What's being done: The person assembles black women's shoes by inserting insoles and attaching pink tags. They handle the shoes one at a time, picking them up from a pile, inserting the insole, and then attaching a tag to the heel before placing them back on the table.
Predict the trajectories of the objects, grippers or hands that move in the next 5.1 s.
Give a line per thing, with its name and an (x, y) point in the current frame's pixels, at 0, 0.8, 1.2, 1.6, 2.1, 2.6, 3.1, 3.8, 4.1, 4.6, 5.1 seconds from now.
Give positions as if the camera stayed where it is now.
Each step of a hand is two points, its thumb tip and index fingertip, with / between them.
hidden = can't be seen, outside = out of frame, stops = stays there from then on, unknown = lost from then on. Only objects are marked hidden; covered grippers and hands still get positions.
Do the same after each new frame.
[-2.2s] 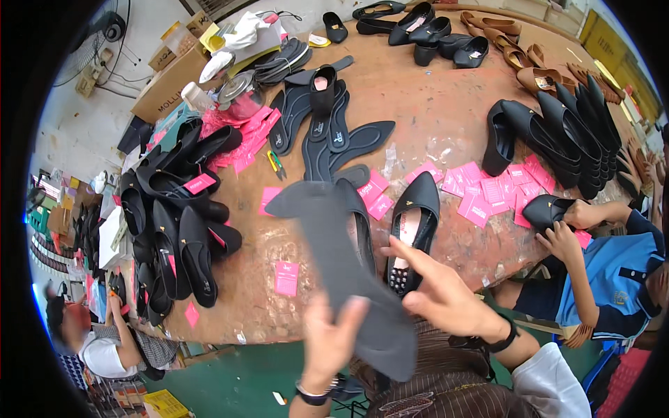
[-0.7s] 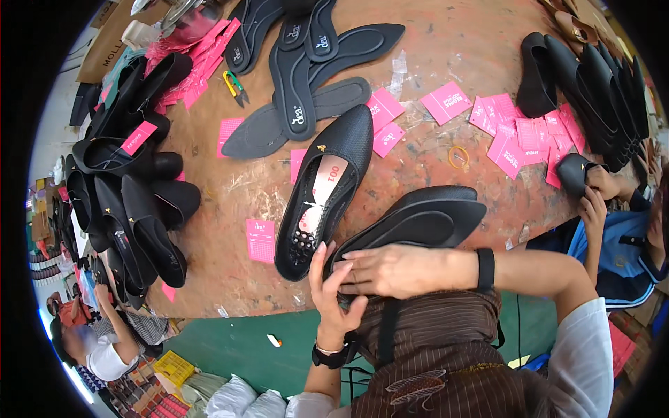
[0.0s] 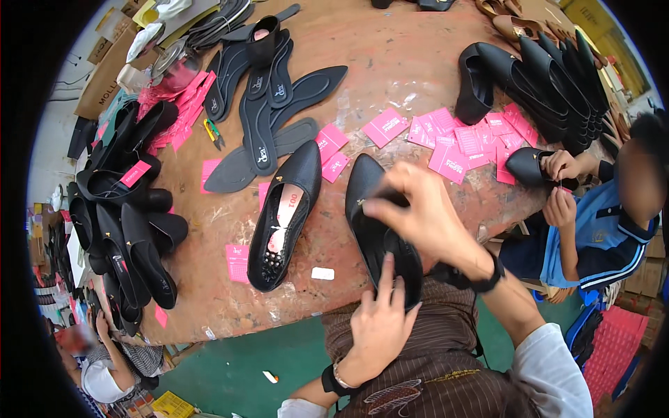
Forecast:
black pointed shoe: (378, 230) (374, 214) (381, 213) (386, 209) (82, 222) (101, 210) stops
black pointed shoe: (285, 214) (285, 214) (285, 214) (285, 214) (285, 214) (285, 214) (285, 214) (285, 214) (290, 216) (342, 268) (330, 257)
black insole: (308, 92) (308, 92) (308, 92) (308, 92) (311, 95) (305, 105) (345, 113) (516, 219) (456, 214) (457, 210) (362, 258)
gray-backed insole: (251, 160) (251, 160) (251, 160) (251, 160) (251, 160) (280, 158) (287, 147) (246, 116) stops
black insole with white logo: (257, 131) (257, 131) (257, 131) (257, 131) (257, 131) (262, 122) (244, 152) stops
left hand: (410, 309)/(395, 287) (412, 305)/(400, 287) (416, 306)/(405, 287) (409, 304)/(407, 278) (116, 289)/(98, 276) (277, 156)/(250, 121) (268, 129)/(220, 127) (254, 161)/(200, 137) (297, 271)/(279, 259) (317, 311)/(298, 294) (343, 320)/(253, 314)
right hand: (382, 216)/(386, 189) (384, 235)/(377, 213) (387, 230)/(384, 207) (389, 225)/(390, 217) (314, 123)/(301, 103) (321, 105)/(320, 84) (389, 124)/(386, 105) (523, 210)/(510, 188) (475, 233)/(454, 188) (464, 226)/(434, 176) (330, 305)/(315, 292)

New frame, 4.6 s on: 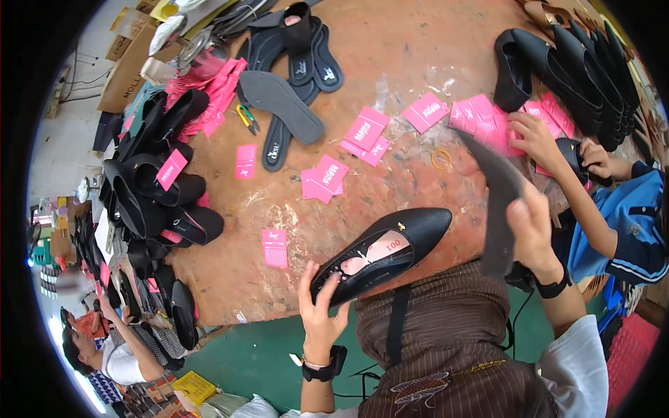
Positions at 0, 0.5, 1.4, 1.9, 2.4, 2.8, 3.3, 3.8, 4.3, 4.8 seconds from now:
black pointed shoe: (378, 254) (368, 243) (370, 241) (410, 205) (401, 211) (401, 211) (404, 209) (393, 208) (305, 228) hidden
black insole: (500, 199) (400, 244) (392, 232) (419, 252) hidden hidden hidden hidden hidden hidden
left hand: (351, 297)/(333, 280) (377, 306)/(288, 299) (361, 291)/(337, 278) (430, 304)/(420, 285) (430, 299)/(419, 275) (430, 300)/(420, 281) (434, 299)/(423, 284) (431, 294)/(422, 271) (337, 306)/(320, 300) (159, 228)/(134, 212)
right hand: (505, 215)/(476, 163) (366, 291)/(351, 277) (385, 265)/(367, 253) (423, 275)/(416, 251) (401, 226)/(395, 200) (400, 220)/(402, 207) (407, 234)/(400, 202) (388, 209)/(396, 204) (477, 191)/(460, 171) (572, 90)/(571, 86)

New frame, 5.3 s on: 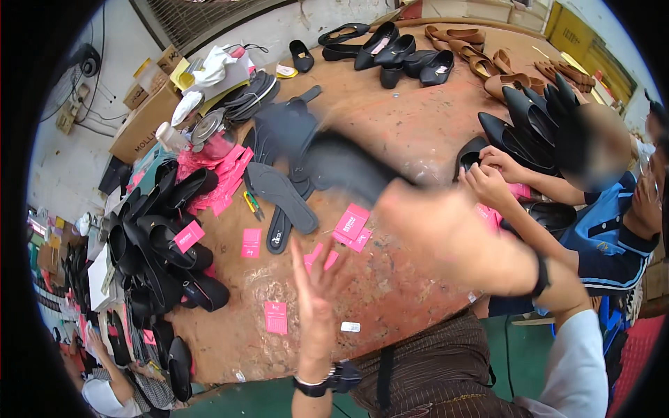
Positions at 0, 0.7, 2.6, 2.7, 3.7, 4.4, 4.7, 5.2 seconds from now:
black pointed shoe: (355, 167) (363, 301) (362, 290) (361, 293) (360, 292) (353, 294) (349, 298) (347, 295)
black pointed shoe: (549, 218) (549, 218) (549, 218) (549, 218) (549, 218) (549, 218) (549, 218) (524, 238)
pink tag: hidden (396, 204) (366, 320) (366, 321) (365, 309) (354, 313) (349, 322) (355, 323)
left hand: (323, 286)/(300, 249) (341, 331)/(334, 310) (343, 311)/(343, 300) (345, 311)/(344, 300) (344, 300)/(334, 290) (334, 302)/(322, 294) (325, 303)/(307, 296) (339, 325)/(338, 305)
right hand: (414, 218)/(408, 204) (384, 232)/(386, 226) (355, 304)/(352, 300) (354, 303)/(351, 300) (348, 294)/(348, 294) (338, 302)/(338, 296) (418, 281)/(416, 270) (514, 255)/(514, 249)

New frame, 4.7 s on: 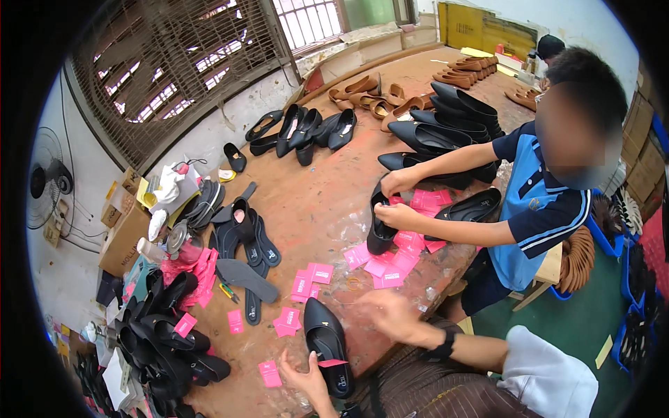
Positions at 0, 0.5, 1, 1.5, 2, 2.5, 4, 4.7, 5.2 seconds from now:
black pointed shoe: (327, 345) (325, 343) (303, 326) (261, 361) hidden hidden hidden hidden hidden
black pointed shoe: (467, 212) (454, 239) (359, 350) (279, 391) hidden hidden hidden hidden hidden
pink tag: (332, 364) (338, 362) (370, 399) (307, 407) hidden hidden hidden hidden hidden
black shoe with gold lining: (234, 157) (234, 157) (234, 157) (234, 157) (234, 157) (234, 157) (234, 157) (239, 147) (266, 149)
black shoe with pink lining: (264, 144) (264, 144) (264, 144) (264, 144) (264, 144) (264, 144) (269, 152) (252, 195) (252, 195)
black shoe with pink lining: (289, 130) (289, 130) (289, 130) (289, 130) (289, 130) (289, 130) (298, 150) (291, 178) (291, 178)
black shoe with gold lining: (306, 127) (306, 127) (306, 127) (306, 127) (306, 127) (306, 127) (324, 141) (336, 197) (336, 197)
black heeled shoe: (304, 154) (304, 154) (304, 154) (304, 154) (304, 154) (304, 154) (326, 167) hidden hidden
black shoe with gold lining: (326, 130) (326, 130) (326, 130) (326, 130) (326, 130) (326, 130) (326, 130) (326, 130) (319, 153)
black shoe with pink lining: (343, 129) (343, 129) (343, 129) (343, 129) (343, 129) (343, 129) (343, 129) (343, 129) (331, 136)
left hand: (306, 353)/(290, 351) (323, 367)/(319, 352) (356, 399)/(307, 355) (283, 394)/(285, 396) (131, 343)/(124, 338) unknown
right hand: (367, 310)/(362, 303) (458, 256)/(454, 251) (342, 375)/(340, 367) (375, 317)/(366, 310) (403, 315)/(396, 306) (412, 327)/(404, 316) (302, 121)/(316, 118) (313, 141)/(323, 131) (313, 155)/(325, 146)

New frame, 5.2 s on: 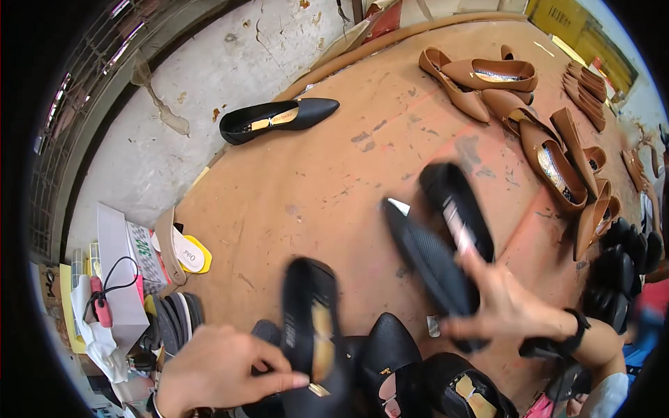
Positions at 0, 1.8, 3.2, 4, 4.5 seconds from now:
black shoe with gold lining: (278, 118) (278, 118) (278, 118) (278, 118) (343, 408)
black shoe with gold lining: (311, 334) hidden hidden hidden (351, 411)
black shoe with gold lining: (431, 270) (486, 413) stops
black shoe with pink lining: (458, 217) outside stops
left hand: (291, 353)/(267, 348) outside unknown
right hand: (443, 320)/(455, 263) outside outside outside unknown

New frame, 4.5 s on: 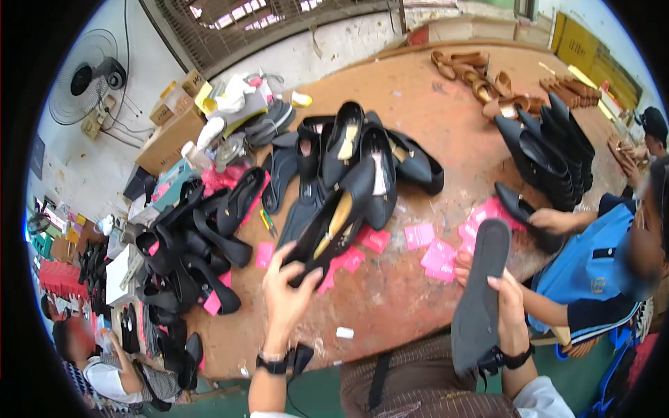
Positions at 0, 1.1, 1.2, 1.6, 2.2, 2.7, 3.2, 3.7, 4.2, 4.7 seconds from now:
gray-backed insole: (481, 295) (382, 329) (380, 329) (373, 335) hidden hidden hidden hidden hidden hidden
black shoe with gold lining: (332, 225) (352, 320) (352, 321) (363, 317) (381, 305) stops
left hand: (318, 272)/(309, 267) (336, 362)/(326, 344) (332, 360)/(325, 346) (390, 367)/(362, 349) (409, 371)/(397, 348) (411, 372)/(401, 346) (413, 363)/(398, 338) (412, 363)/(396, 340) (412, 366)/(399, 347) (411, 365)/(398, 350)
right hand: (491, 274)/(471, 260) (349, 370)/(332, 367) (347, 370)/(332, 367) (377, 292)/(375, 272) (389, 324)/(381, 303) (390, 328)/(381, 307) (389, 319)/(390, 304) (390, 337)/(380, 322) (388, 330)/(383, 308) (381, 315)/(382, 303)

